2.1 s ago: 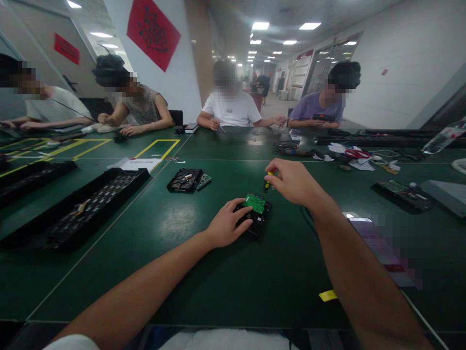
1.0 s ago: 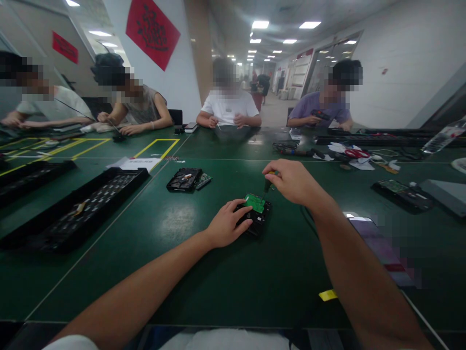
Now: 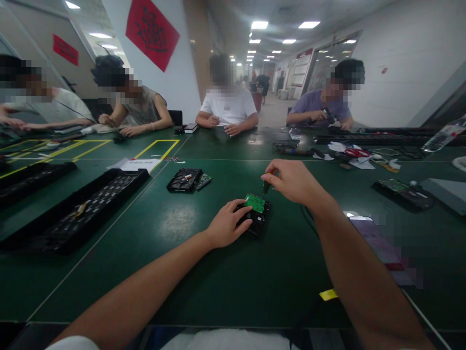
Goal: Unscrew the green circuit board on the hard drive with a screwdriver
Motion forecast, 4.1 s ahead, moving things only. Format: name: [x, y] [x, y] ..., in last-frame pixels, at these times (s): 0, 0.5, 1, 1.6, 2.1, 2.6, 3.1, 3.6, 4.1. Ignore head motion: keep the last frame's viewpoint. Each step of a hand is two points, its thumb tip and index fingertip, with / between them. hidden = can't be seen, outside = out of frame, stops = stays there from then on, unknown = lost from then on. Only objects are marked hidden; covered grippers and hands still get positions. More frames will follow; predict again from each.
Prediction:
left hand: [251, 221]/[254, 207] [251, 221]/[254, 207] [249, 221]/[253, 207] [250, 222]/[253, 207] [251, 221]/[254, 207] [251, 221]/[254, 207] [251, 221]/[254, 207] [256, 236]/[254, 206] [257, 233]/[254, 204]

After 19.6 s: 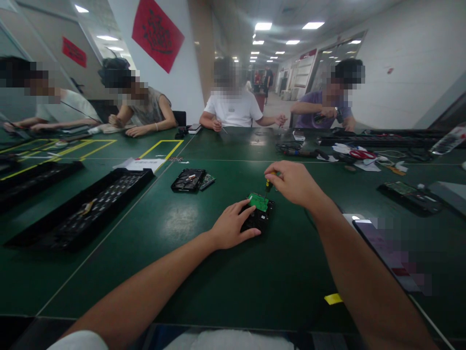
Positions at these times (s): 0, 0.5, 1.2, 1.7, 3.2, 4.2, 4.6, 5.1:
small yellow and black screwdriver: [268, 183] [269, 182] [269, 182] [270, 183] [269, 178] [260, 177] [263, 181] [261, 181]

